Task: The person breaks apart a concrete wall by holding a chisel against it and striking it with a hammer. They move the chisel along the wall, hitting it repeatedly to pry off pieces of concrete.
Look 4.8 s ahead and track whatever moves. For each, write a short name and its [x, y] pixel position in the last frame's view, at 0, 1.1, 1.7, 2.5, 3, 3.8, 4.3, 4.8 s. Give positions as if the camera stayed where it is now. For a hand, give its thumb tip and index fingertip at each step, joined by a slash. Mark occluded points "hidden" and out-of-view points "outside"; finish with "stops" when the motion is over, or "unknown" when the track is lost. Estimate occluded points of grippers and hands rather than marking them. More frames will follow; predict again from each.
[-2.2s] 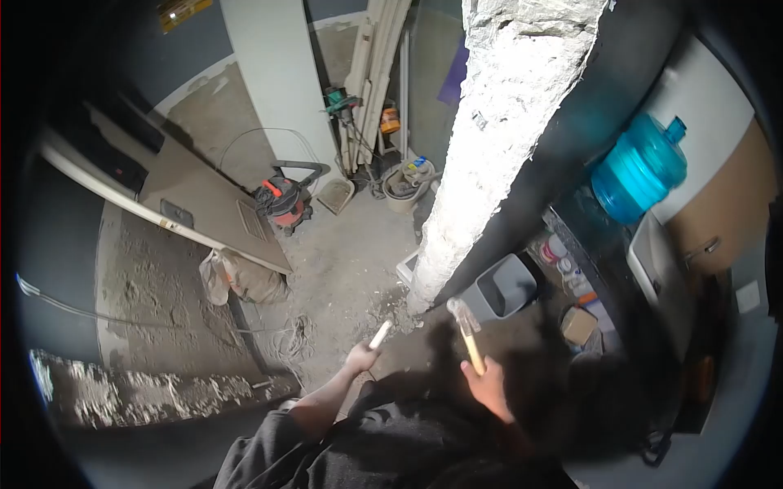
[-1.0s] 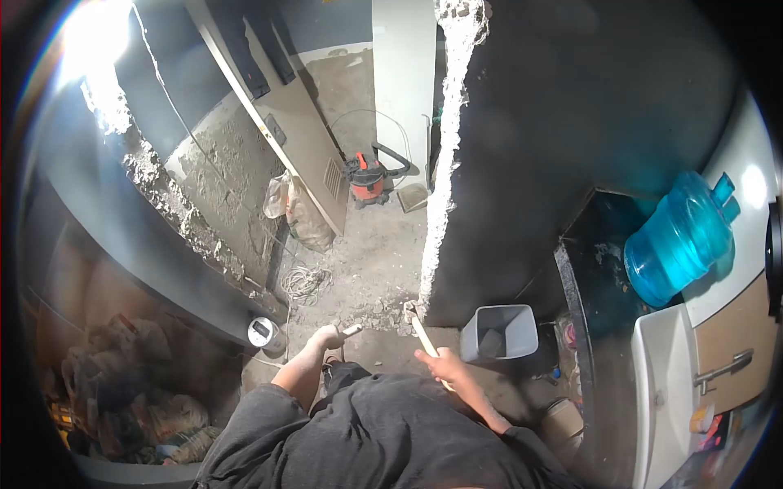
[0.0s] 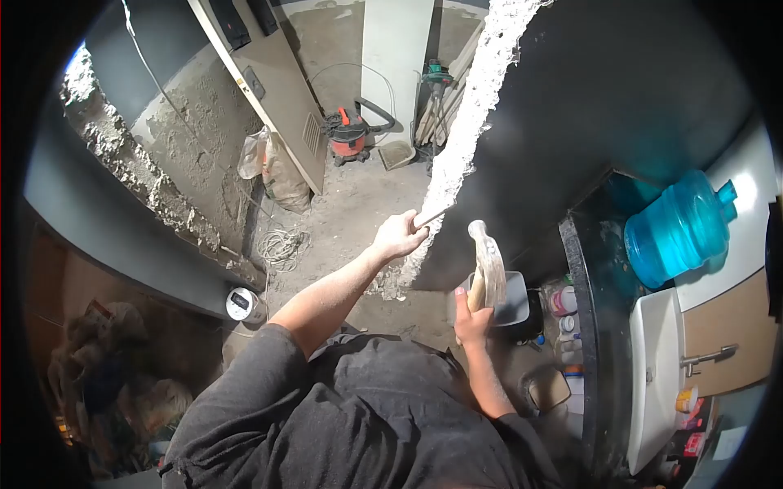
flat metal chisel: [428, 219] [397, 205] [311, 225] [312, 267] [304, 274] [310, 259] [319, 265] [434, 219]
claw hammer with wooden handle: [482, 274] [464, 234] [442, 205] [445, 183] [446, 199] [398, 188] [407, 252] [446, 303]
left hand: [424, 229]/[414, 226] [398, 224]/[392, 225] [320, 241]/[316, 248] [323, 284]/[319, 291] [316, 289]/[310, 295] [319, 276]/[313, 281] [323, 284]/[320, 288] [424, 226]/[414, 219]
right hand: [457, 287]/[464, 292] [470, 239]/[476, 247] [452, 230]/[459, 233] [436, 205]/[444, 206] [442, 224]/[449, 227] [406, 219]/[414, 219] [402, 279]/[406, 282] [438, 318]/[443, 324]

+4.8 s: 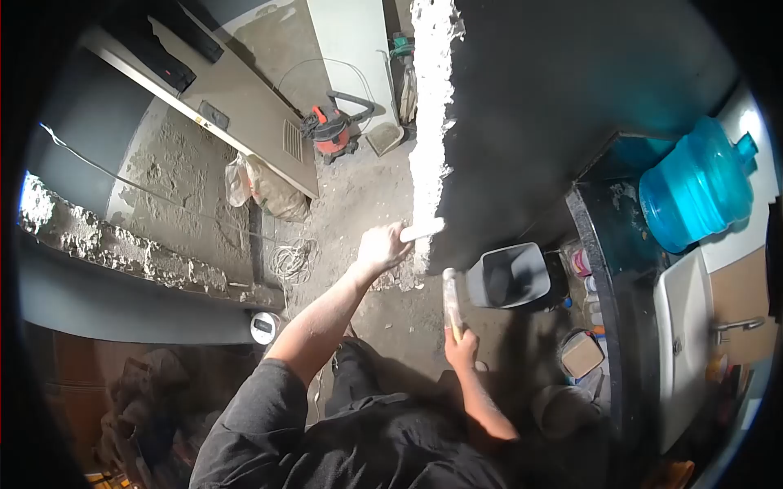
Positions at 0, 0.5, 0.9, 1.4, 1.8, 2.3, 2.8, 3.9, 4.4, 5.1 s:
flat metal chisel: [420, 230] [421, 214] [419, 213] [418, 209] [419, 210] [411, 209] [422, 213] [419, 207] stops
claw hammer with wooden handle: [453, 309] [462, 295] [463, 300] [450, 322] [434, 312] [436, 301] [438, 302] [446, 334] [420, 302] [441, 303]
left hand: [411, 241]/[399, 234] [413, 224]/[398, 223] [410, 221]/[397, 222] [402, 213]/[392, 217] [403, 215]/[394, 217] [401, 213]/[389, 214] [410, 220]/[399, 220] [407, 212]/[394, 214] [402, 207]/[392, 208] [407, 211]/[399, 213]
right hand: [447, 328]/[454, 332] [455, 307]/[459, 304] [450, 296]/[453, 297] [447, 285]/[453, 301] [440, 279]/[447, 291] [444, 289]/[451, 298] [449, 288]/[455, 301] [442, 290]/[448, 300] [428, 282]/[433, 288] [437, 280]/[436, 288]

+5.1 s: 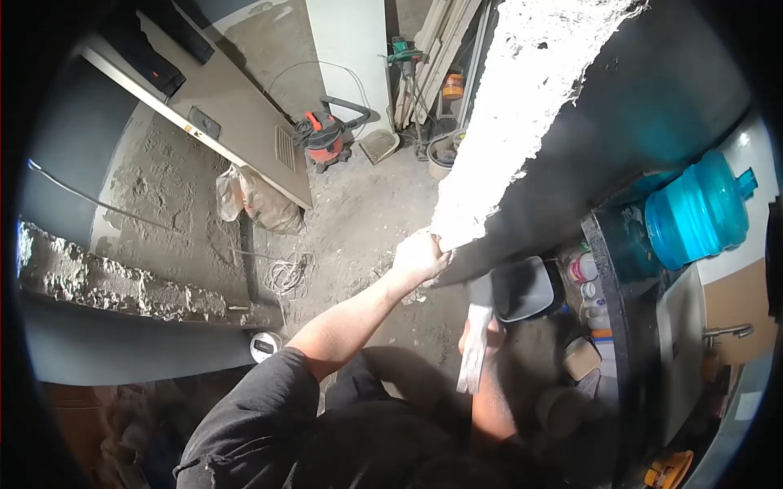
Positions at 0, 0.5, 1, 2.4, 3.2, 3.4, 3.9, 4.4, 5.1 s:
flat metal chisel: [459, 238] [456, 236] [451, 232] [449, 225] [445, 228] [435, 231] [444, 222] [444, 216] [447, 214]
claw hammer with wooden handle: [477, 335] [477, 285] [458, 312] [426, 334] [456, 326] [464, 330] [468, 342] [442, 273] [454, 269]
left hand: [447, 248]/[435, 247] [448, 247]/[439, 249] [442, 237]/[431, 238] [430, 232]/[423, 233] [426, 241]/[419, 240] [424, 236]/[416, 235] [436, 224]/[426, 224] [429, 215]/[422, 214] [427, 219]/[420, 220]
right hand: [472, 313]/[471, 321] [479, 306]/[484, 306] [472, 301]/[476, 310] [448, 304]/[452, 309] [452, 331]/[460, 331] [463, 342]/[470, 336] [476, 299]/[481, 311] [460, 293]/[465, 294] [454, 290]/[461, 292]

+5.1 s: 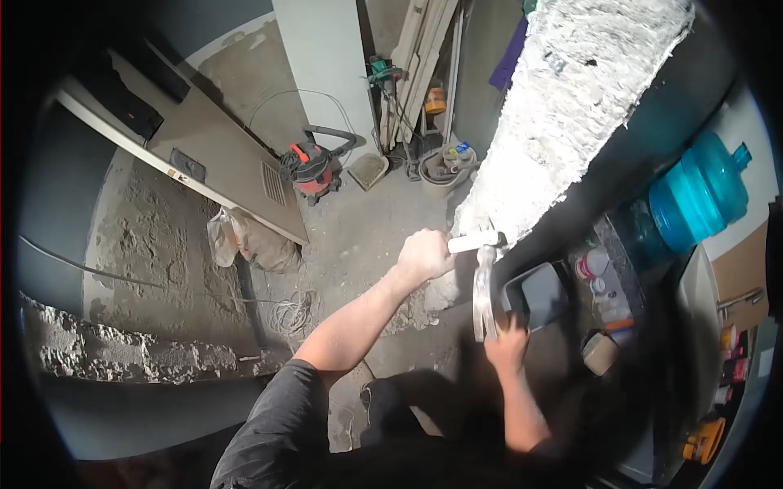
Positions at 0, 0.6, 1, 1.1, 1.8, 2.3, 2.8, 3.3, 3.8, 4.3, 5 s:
flat metal chisel: [471, 242] [472, 242] [474, 242] [474, 243] [475, 241] [471, 242] [468, 238] [468, 238] [464, 273] [479, 251] [482, 250]
claw hammer with wooden handle: [488, 300] [484, 300] [493, 318] [502, 349] [508, 343] [492, 364] [478, 334] [484, 357] [467, 377] [510, 342] [495, 302]
left hand: [451, 250]/[443, 251] [458, 249]/[448, 250] [460, 251]/[450, 252] [461, 255]/[451, 257] [463, 255]/[450, 259] [462, 250]/[450, 253] [458, 245]/[450, 247] [455, 245]/[445, 247] [459, 270]/[449, 272] [472, 259]/[463, 259] [469, 259]/[458, 259]
right hand: [492, 321]/[499, 321] [495, 314]/[501, 315] [498, 316]/[504, 317] [496, 316]/[500, 318] [499, 317]/[503, 320] [505, 328]/[513, 338] [492, 323]/[497, 330] [488, 313]/[493, 323] [492, 344]/[500, 354] [522, 339]/[528, 343] [512, 316]/[515, 320]

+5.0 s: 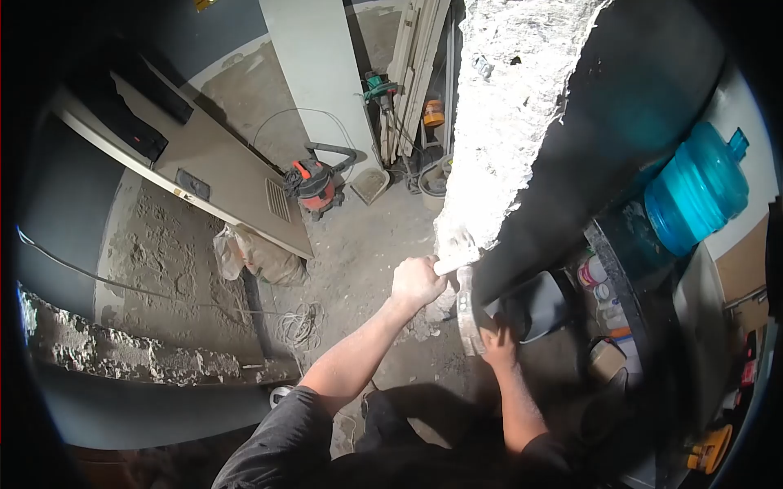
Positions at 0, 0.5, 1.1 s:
claw hammer with wooden handle: [471, 313] [473, 356] [494, 359]
right hand: [488, 327]/[491, 331] [479, 332]/[483, 337] [482, 344]/[486, 337]

